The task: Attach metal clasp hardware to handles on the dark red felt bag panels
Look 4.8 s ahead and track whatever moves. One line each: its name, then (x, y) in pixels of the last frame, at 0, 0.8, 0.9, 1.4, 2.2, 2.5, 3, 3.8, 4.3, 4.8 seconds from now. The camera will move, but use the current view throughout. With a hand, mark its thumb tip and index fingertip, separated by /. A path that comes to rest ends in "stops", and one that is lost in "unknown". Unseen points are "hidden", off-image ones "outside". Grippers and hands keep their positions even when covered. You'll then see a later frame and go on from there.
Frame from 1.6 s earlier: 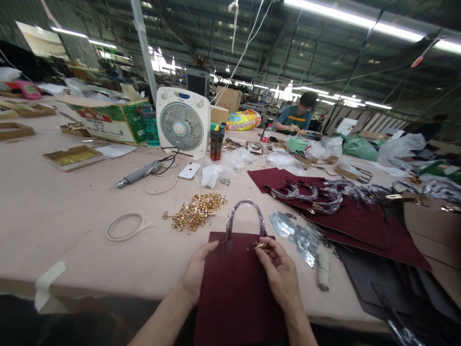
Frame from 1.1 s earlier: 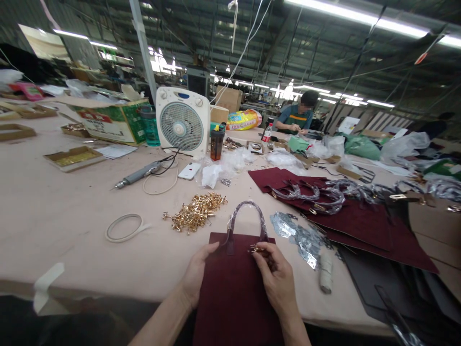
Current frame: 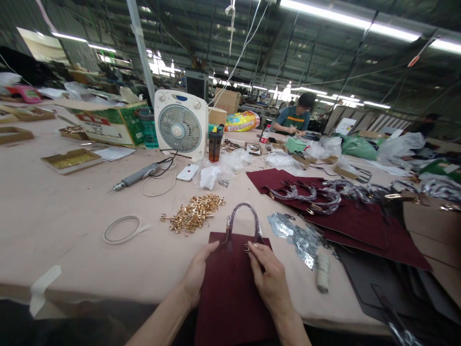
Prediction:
dark red felt bag panel with handle: (238, 288) (239, 285) (239, 284) (239, 282) (241, 281) (241, 281) (241, 281) (243, 281) (243, 279) (244, 276)
gold twist clasp: (247, 248) (246, 245) (247, 246) (245, 246) (243, 243) (243, 242) (244, 241) (243, 240) (243, 238) hidden
right hand: (255, 256)/(247, 244) (253, 251)/(246, 243) (253, 251)/(247, 243) (252, 252)/(244, 243) (249, 251)/(240, 241) (248, 249)/(239, 243) (247, 250)/(239, 240) (248, 247)/(237, 243) (249, 246)/(236, 242) (248, 241)/(237, 244)

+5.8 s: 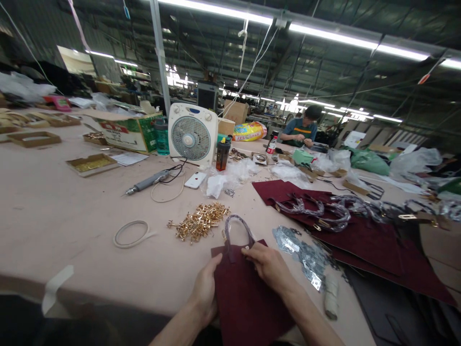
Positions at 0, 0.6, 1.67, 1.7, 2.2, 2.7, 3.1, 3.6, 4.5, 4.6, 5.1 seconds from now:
dark red felt bag panel with handle: (247, 287) (248, 290) (250, 289) (250, 290) (253, 280) (246, 277) (244, 291) (253, 284) (240, 293) stops
gold twist clasp: hidden (248, 251) (245, 257) (244, 257) (244, 262) stops
left hand: (228, 255)/(241, 251) (227, 255)/(241, 253) (227, 259)/(239, 257) (228, 260)/(238, 257) (233, 265)/(223, 250) (220, 252)/(216, 248) (223, 262)/(225, 250) (224, 261)/(228, 254) (201, 248)/(212, 244) (200, 249)/(213, 245) (204, 249)/(216, 248)
right hand: (252, 256)/(240, 253) (255, 265)/(242, 251) (258, 288)/(242, 258) (257, 288)/(242, 258) (256, 286)/(246, 269) (252, 278)/(245, 270) (277, 233)/(272, 229) (213, 227)/(211, 228) (228, 265)/(219, 257) (225, 273)/(218, 260) (224, 271)/(227, 265)

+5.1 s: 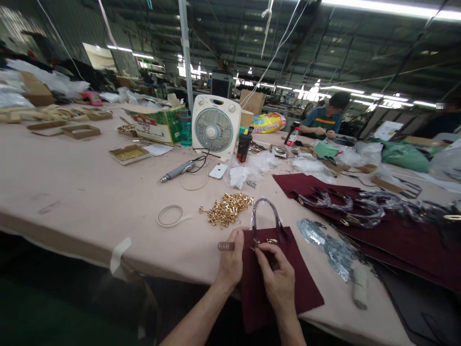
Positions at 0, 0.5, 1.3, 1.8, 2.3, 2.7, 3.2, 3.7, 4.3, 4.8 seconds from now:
dark red felt bag panel with handle: (275, 273) (275, 272) (274, 269) (274, 269) (279, 262) (281, 267) (280, 288) (284, 299) (273, 298) (272, 299)
small gold metal stud: (254, 248) (254, 247) (246, 241) hidden hidden hidden hidden hidden hidden hidden
small gold metal stud: hidden hidden hidden hidden hidden hidden (308, 222) (312, 267) (319, 274) (316, 279)
left hand: (240, 232)/(249, 232) (241, 232)/(250, 241) (242, 235)/(250, 236) (245, 237)/(253, 237) (248, 242)/(256, 244) (249, 242)/(257, 245) (253, 240)/(256, 241) (260, 237)/(265, 225) (298, 256)/(296, 259) (296, 254)/(296, 256)
right hand: (259, 253)/(260, 248) (256, 255)/(256, 247) (248, 249)/(246, 242) (263, 236)/(259, 229) (243, 210)/(238, 211) (245, 211)/(242, 212) (306, 226)/(306, 224) (312, 267)/(312, 276) (314, 269)/(319, 267) (317, 279)/(312, 275)

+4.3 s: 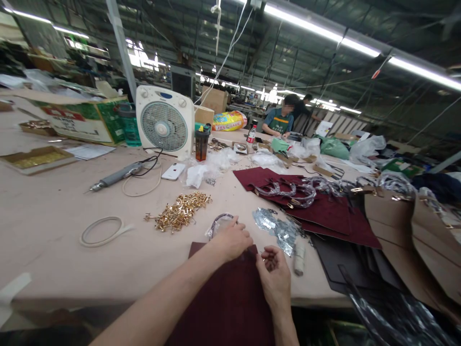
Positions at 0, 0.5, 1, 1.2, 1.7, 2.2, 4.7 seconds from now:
dark red felt bag panel with handle: (223, 293) (222, 295) (223, 295) (224, 294) (224, 293) (225, 293) (229, 281)
small gold metal stud: (264, 258) (261, 263) (250, 259) (250, 258) (256, 249) (253, 251) hidden
left hand: (247, 245)/(246, 248) (247, 243)/(247, 245) (251, 246)/(251, 246) (261, 247)/(260, 244) (255, 238)/(248, 239) (250, 271)/(236, 246) unknown
right hand: (259, 254)/(265, 251) (261, 263)/(259, 259) (256, 260)/(251, 261) (254, 262)/(249, 260) (258, 251)/(256, 251) (254, 254)/(253, 252) (263, 249)/(264, 235)

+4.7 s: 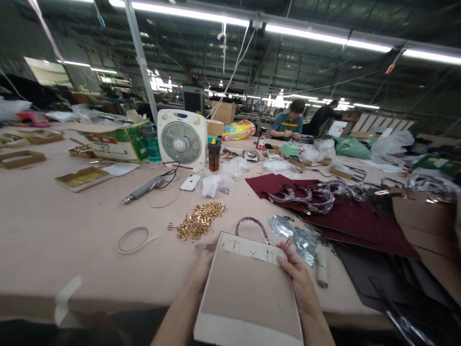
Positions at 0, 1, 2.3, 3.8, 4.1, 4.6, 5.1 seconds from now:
dark red felt bag panel with handle: (249, 288) (243, 290) (244, 282) (248, 274) (245, 279) (244, 283) (243, 287)
thin silver backing plate: hidden hidden hidden hidden hidden (282, 236) (240, 252)
right hand: (282, 256)/(281, 243) (255, 255)/(253, 250) (245, 251)/(246, 251) (286, 231)/(282, 228) (285, 236)/(282, 234) (283, 235)/(283, 235) (240, 248)/(240, 252)

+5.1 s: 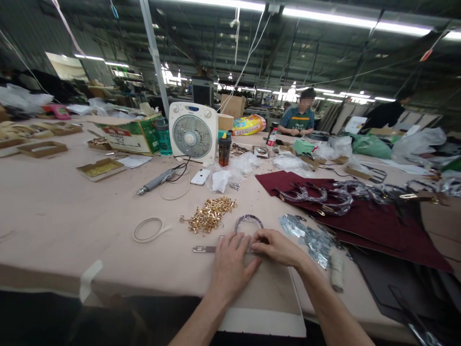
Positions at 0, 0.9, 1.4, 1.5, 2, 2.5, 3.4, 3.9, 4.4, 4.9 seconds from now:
dark red felt bag panel with handle: (255, 284) (256, 283) (258, 284) (254, 282) (257, 274) (256, 278) (252, 282) stops
thin silver backing plate: hidden hidden hidden hidden hidden (308, 219) (281, 249) (282, 251) (281, 252) (278, 252)
left hand: (256, 259)/(252, 238) (256, 259)/(250, 237) (254, 257)/(251, 238) (255, 256)/(250, 237) (254, 256)/(250, 237) (254, 256)/(251, 237) (281, 260)/(279, 253) (282, 258)/(278, 257) (283, 262)/(278, 254) (283, 264)/(277, 252)
right hand: (253, 246)/(253, 250) (254, 247)/(252, 248) (258, 248)/(253, 250) (263, 246)/(257, 244) (305, 228)/(302, 226) (306, 221)/(306, 223) (286, 243)/(283, 243) (285, 244)/(282, 245) (286, 247)/(282, 248) (281, 250)/(279, 252)

